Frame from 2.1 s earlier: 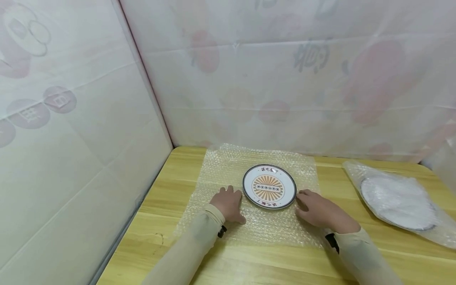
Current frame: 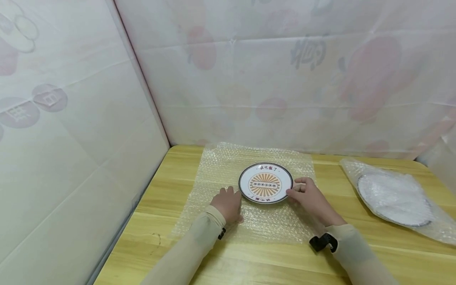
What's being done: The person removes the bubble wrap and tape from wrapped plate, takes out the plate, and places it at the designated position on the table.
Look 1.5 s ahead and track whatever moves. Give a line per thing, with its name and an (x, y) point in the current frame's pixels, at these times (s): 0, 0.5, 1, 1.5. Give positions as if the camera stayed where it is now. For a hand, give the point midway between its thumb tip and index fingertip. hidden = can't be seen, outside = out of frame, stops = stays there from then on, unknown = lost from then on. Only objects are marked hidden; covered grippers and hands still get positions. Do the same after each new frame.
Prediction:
right hand: (297, 187) (293, 195) stops

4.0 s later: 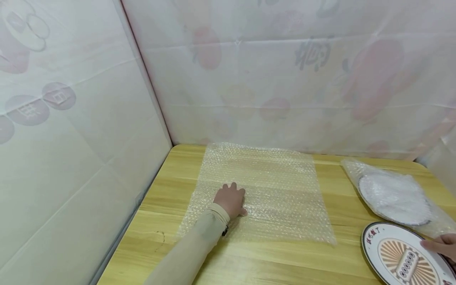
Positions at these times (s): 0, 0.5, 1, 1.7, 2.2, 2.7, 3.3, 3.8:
left hand: (250, 210) (250, 211) (250, 211) (250, 210) (250, 210) (250, 210) (258, 210) (268, 214)

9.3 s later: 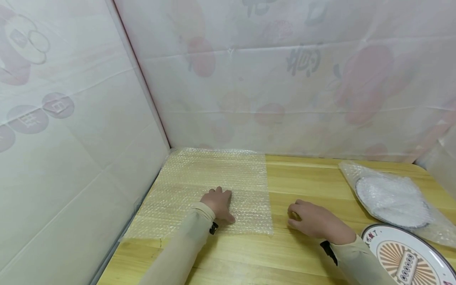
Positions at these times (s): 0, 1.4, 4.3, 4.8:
right hand: (295, 223) (296, 222) (443, 231) unknown

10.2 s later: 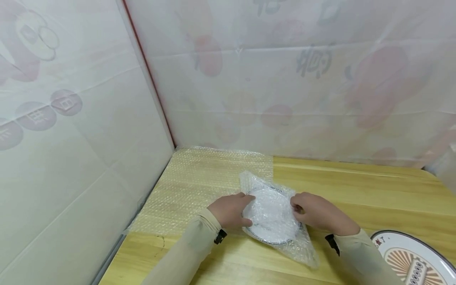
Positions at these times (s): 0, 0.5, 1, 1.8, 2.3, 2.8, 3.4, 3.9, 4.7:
right hand: (304, 214) (301, 213) (302, 214) (304, 214) (304, 215) (302, 211) (296, 202) (295, 199) (296, 196)

